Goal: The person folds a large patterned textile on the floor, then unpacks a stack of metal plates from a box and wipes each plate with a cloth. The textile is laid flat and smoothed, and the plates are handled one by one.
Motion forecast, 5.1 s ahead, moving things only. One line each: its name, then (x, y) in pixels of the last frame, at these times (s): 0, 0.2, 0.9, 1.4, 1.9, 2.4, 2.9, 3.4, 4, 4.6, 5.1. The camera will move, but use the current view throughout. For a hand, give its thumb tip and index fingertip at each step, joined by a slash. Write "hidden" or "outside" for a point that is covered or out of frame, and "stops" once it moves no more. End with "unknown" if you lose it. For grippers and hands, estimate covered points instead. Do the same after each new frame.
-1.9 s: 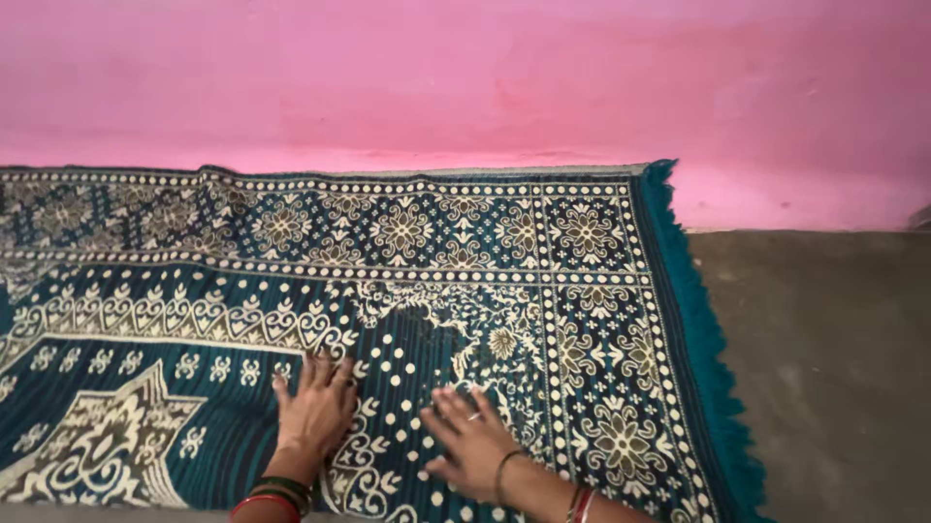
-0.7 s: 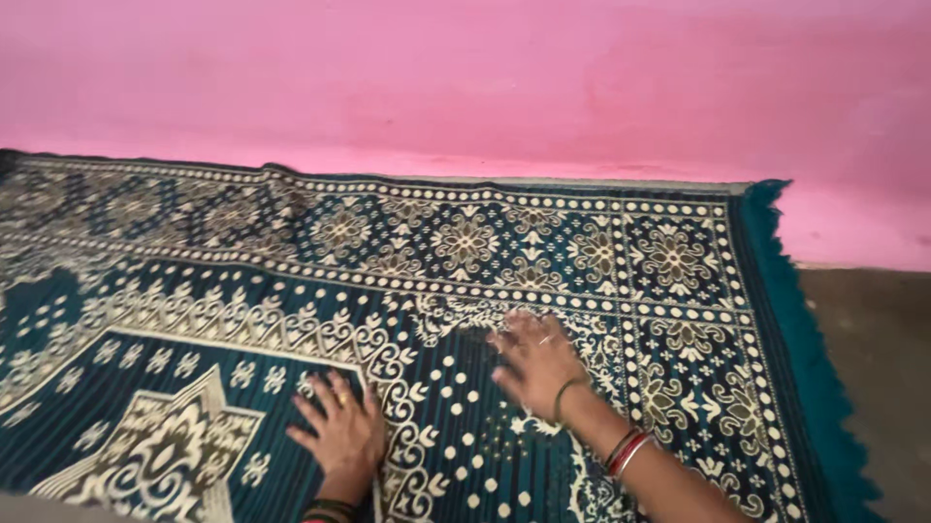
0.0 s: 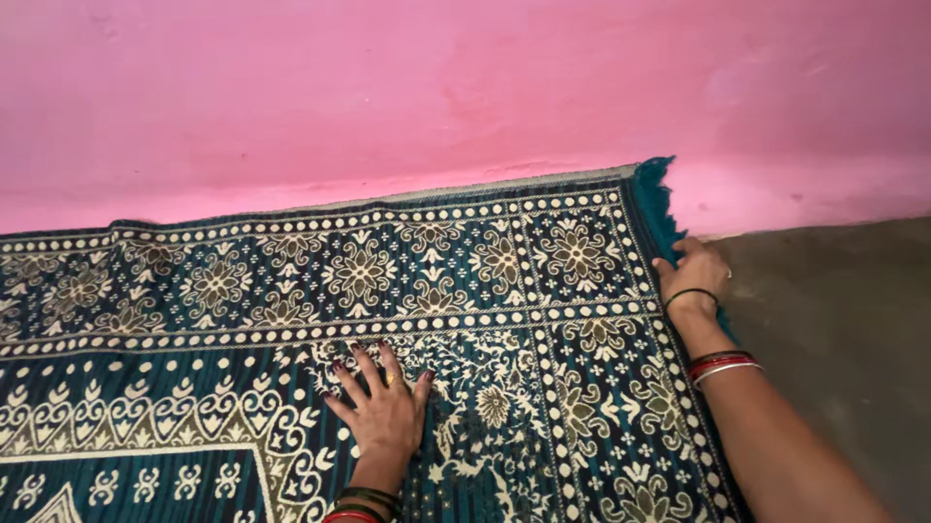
teal patterned textile: (218, 407) (216, 405) (207, 406) (187, 399) (109, 421) stops
left hand: (425, 374)/(380, 345) (427, 373)/(382, 343) (427, 373)/(379, 340) (430, 360)/(392, 328) (414, 361)/(378, 328) (240, 502)/(198, 466) outside outside outside outside outside
right hand: (656, 264)/(676, 250) (653, 267)/(670, 255) (633, 219)/(656, 241) (650, 223)/(673, 236) (429, 367)/(432, 315) (507, 354)/(543, 305) outside/(293, 468) (314, 461)/(341, 403) outside outside outside

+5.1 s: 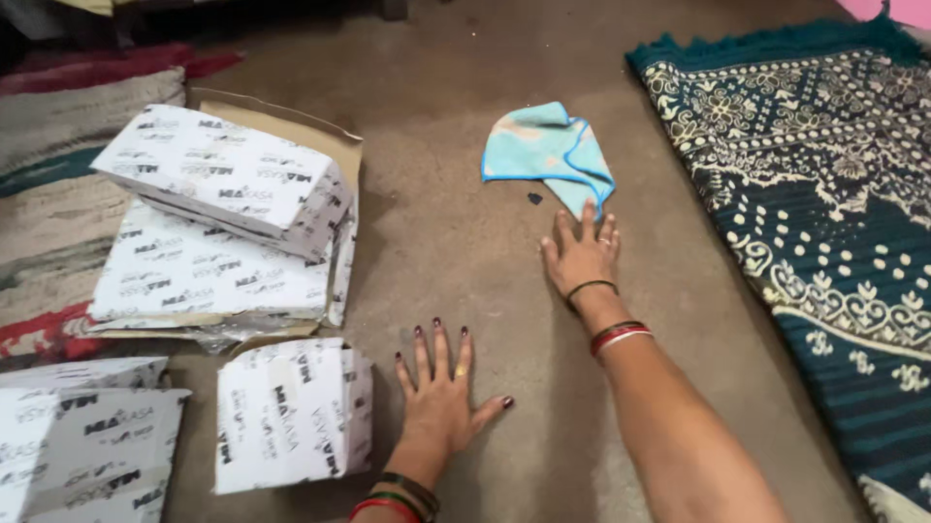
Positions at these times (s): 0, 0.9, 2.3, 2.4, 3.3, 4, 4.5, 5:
light blue cloth: (550, 153) (529, 343) (393, 442) (367, 449) (403, 321) (393, 339) (386, 352) (408, 350)
small white printed box: (294, 413) (294, 413) outside outside outside stops
long white printed box with open flap: (225, 177) (225, 177) (225, 177) (225, 177) (225, 177) (118, 179) (72, 199) (72, 199)
flat white printed box: (218, 269) (218, 269) (218, 269) (218, 269) (218, 269) (218, 269) (218, 269) (247, 241)
large white printed box: (87, 450) (87, 450) (54, 479) (48, 478) outside stops
left hand: (508, 408)/(463, 339) (518, 378)/(485, 316) (231, 468)/(233, 358) (177, 456)/(204, 371) (275, 294)/(234, 256) (256, 299)/(197, 260) (252, 345)/(184, 271) (216, 287)/(194, 252)
right hand: (544, 251)/(561, 221) (548, 328)/(547, 321) (339, 433)/(356, 410) (311, 440)/(326, 414) (375, 273)/(399, 253) (270, 293)/(237, 250) (339, 310)/(391, 287) (363, 280)/(362, 262)

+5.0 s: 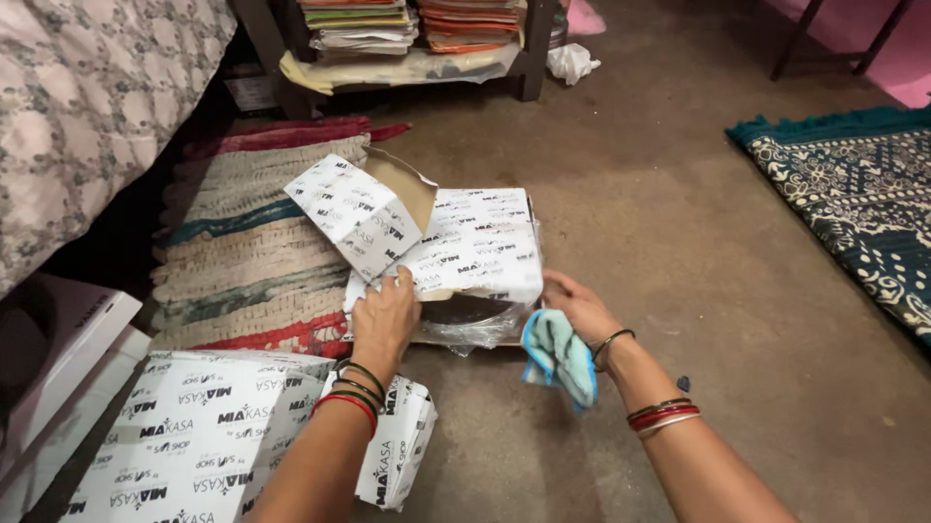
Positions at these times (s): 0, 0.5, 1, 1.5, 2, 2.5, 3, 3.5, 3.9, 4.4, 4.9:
light blue cloth: (559, 354) (491, 338) (502, 366) (700, 485) (756, 488) (697, 513) outside (672, 518) (665, 504) (646, 484) (660, 509)
flat white printed box: (454, 259) (459, 254) (455, 261) (431, 259) (436, 271) stops
small steel plate in plastic: hidden hidden hidden (566, 348) (630, 314) (545, 363) (553, 404) (558, 438) (560, 429) (533, 421) (472, 331)
large round steel plate: (465, 309) (452, 305) (449, 335) (576, 403) (632, 376) (566, 433) (566, 477) (562, 513) stops
large steel plate in plastic: hidden hidden hidden (570, 422) (626, 398) (561, 451) (559, 492) (558, 508) stops
clear plastic sleeve: (465, 327) (448, 315) (449, 345) (573, 406) (631, 379) (563, 436) (563, 480) (562, 516) stops
left hand: (414, 298)/(400, 269) (410, 288)/(403, 278) (404, 294)/(404, 292) (399, 313)/(408, 285) (455, 312)/(453, 320) (459, 340)/(439, 353) (488, 374)/(465, 343) (535, 438)/(483, 391) (516, 412)/(478, 410) (483, 406)/(476, 402) (434, 349)/(429, 354)
right hand: (542, 290)/(530, 278) (496, 306)/(486, 309) (494, 335)/(489, 335) (673, 441)/(669, 432) (731, 422)/(732, 425) (659, 446)/(667, 453) outside (644, 456)/(661, 433) (648, 429)/(646, 423) (617, 423)/(635, 419) (652, 437)/(659, 432)

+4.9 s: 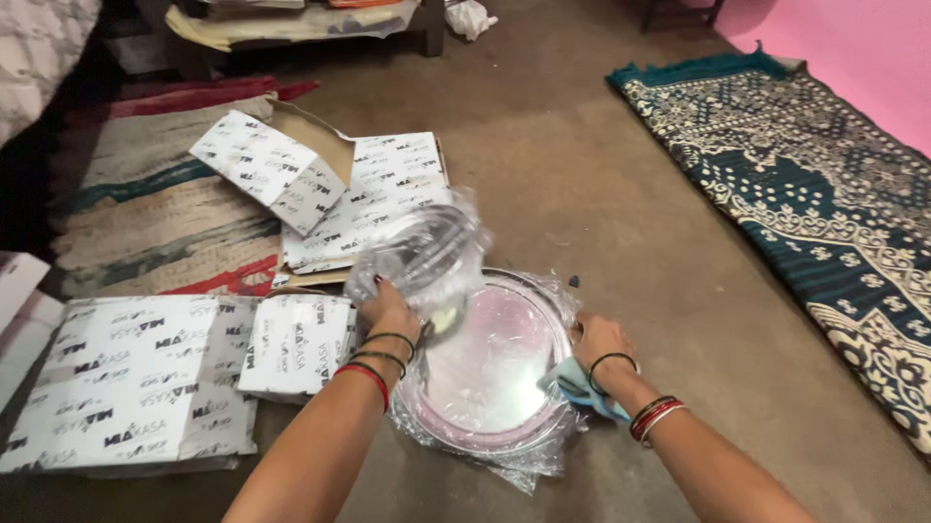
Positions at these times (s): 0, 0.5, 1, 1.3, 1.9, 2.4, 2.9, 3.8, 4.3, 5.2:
light blue cloth: (579, 388) (629, 373) (649, 381) (615, 384) (587, 377) (429, 342) (383, 289) (414, 320) (492, 234) (660, 216)
long white printed box with open flap: (272, 167) (272, 167) (272, 167) (272, 167) (272, 167) (272, 167) (272, 167) (326, 230) (370, 254) (370, 254)
striped rag rug: (163, 196) (163, 196) (163, 196) (163, 196) (163, 196) (163, 196) (163, 196) (143, 186) (321, 122) (612, 157)
small steel plate in plastic: (419, 261) (399, 240) stops
large round steel plate: (487, 363) (514, 357) (501, 379) (491, 352) (510, 390) (516, 363) stops
clear plastic sleeve: (487, 366) (518, 360) (505, 382) (494, 356) (510, 391) (518, 361) stops
left hand: (386, 282)/(383, 290) (440, 295)/(386, 291) (482, 270)/(473, 274) (452, 252)/(448, 246) (427, 308)/(430, 304) (263, 239)/(271, 238) (246, 252)/(265, 250) (147, 178)/(153, 185) (357, 28)/(388, 15) (453, 88)/(461, 91)
right hand: (572, 333)/(578, 330) (631, 305)/(625, 319) (617, 312)/(611, 316) (598, 315)/(605, 320) (574, 309)/(575, 318) (397, 279)/(404, 278) (354, 241)/(384, 200) (364, 291)/(387, 205) (501, 153)/(461, 182) (705, 136)/(689, 132)

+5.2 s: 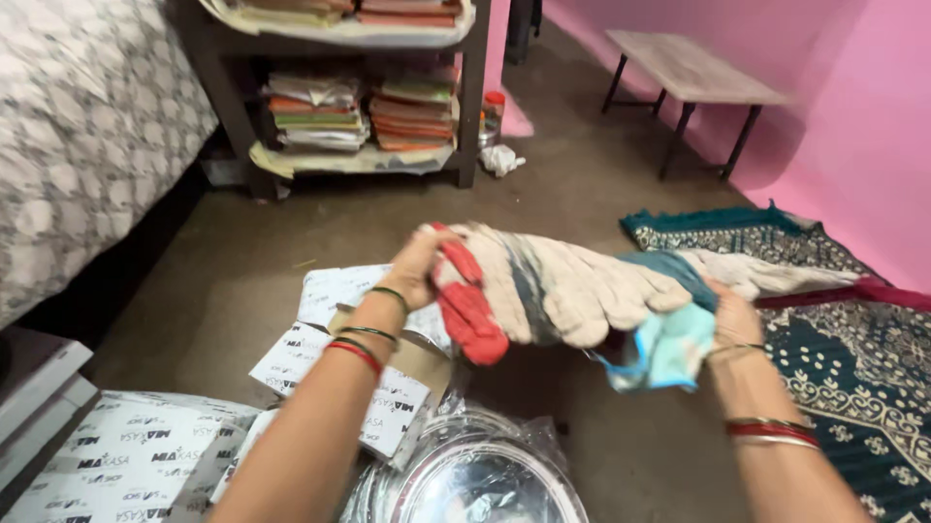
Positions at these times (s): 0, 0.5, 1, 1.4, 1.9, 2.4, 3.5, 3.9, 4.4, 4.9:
light blue cloth: (662, 346) (632, 251) (511, 363) (483, 399) (357, 453) (405, 433) outside outside (557, 512) outside
long white printed box with open flap: (356, 385) (356, 385) (356, 385) (373, 386) (253, 469) outside stops
flat white printed box: (356, 308) (356, 308) (356, 308) (380, 291) (268, 356) (195, 425) stops
striped rag rug: (611, 291) (566, 205) (458, 221) (457, 240) stops
small steel plate in plastic: (409, 347) (409, 347) (409, 347) (431, 347) (298, 403) hidden (250, 478) stops
large round steel plate: (487, 491) (487, 491) (487, 491) (487, 491) (487, 491) (487, 491) (487, 491) (535, 518) (492, 502) (551, 478)
clear plastic sleeve: (487, 491) (487, 491) (487, 491) (487, 491) (487, 491) (487, 491) (487, 491) outside (484, 508) (444, 521)
left hand: (462, 233)/(469, 233) (436, 187)/(425, 167) (331, 236)/(329, 242) (329, 358)/(312, 356) (212, 361)/(199, 362) (324, 376)/(309, 372) (480, 462)/(463, 447) (437, 470)/(438, 450) (392, 438)/(389, 436) (356, 471)/(376, 440)
right hand: (699, 274)/(684, 268) (665, 179)/(658, 175) (493, 289)/(501, 293) (457, 345)/(474, 333) (334, 405)/(355, 364) (395, 379)/(394, 374) (613, 475)/(613, 465) (580, 502)/(606, 464) (599, 471)/(602, 481) (655, 474)/(655, 467)

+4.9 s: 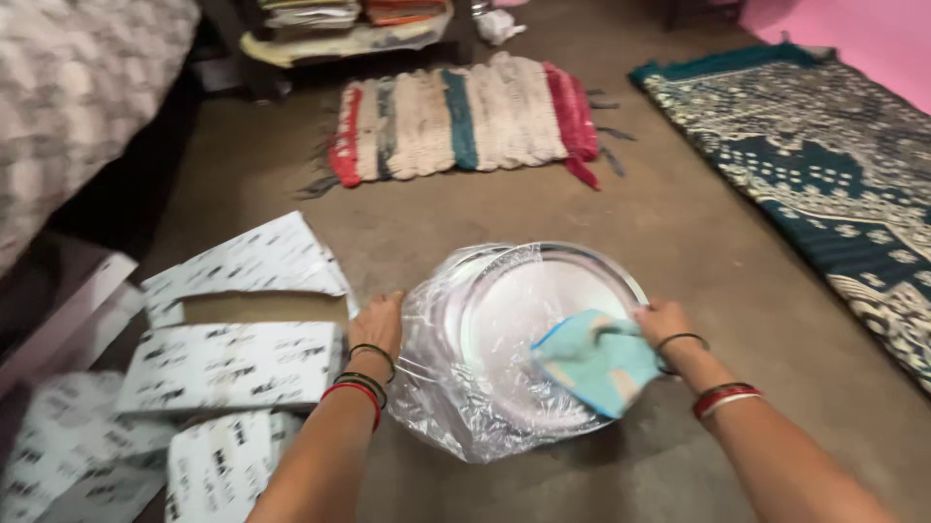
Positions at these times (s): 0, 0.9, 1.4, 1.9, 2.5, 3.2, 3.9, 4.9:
light blue cloth: (596, 362) (556, 324) (567, 354) (564, 360) (515, 372) (529, 307) (524, 413) (523, 355)
large round steel plate: (553, 337) (540, 291) (546, 325) (527, 327) (532, 344) (535, 357) (544, 361) (547, 362)
clear plastic sleeve: (463, 363) (416, 468) (425, 498) (427, 484) stops
left hand: (387, 311)/(400, 289) (428, 393)/(404, 413) (437, 464)/(419, 475) (459, 332)/(433, 323) (448, 345)/(443, 302) (449, 333)/(450, 297) (464, 367)/(460, 323) (459, 353)/(462, 316)
right hand: (638, 310)/(639, 307) (619, 319)/(617, 317) (627, 334)/(627, 330) (612, 325)/(623, 330) (523, 388)/(509, 342) (523, 294)/(526, 266) (509, 411)/(501, 369) (494, 355)/(489, 318)

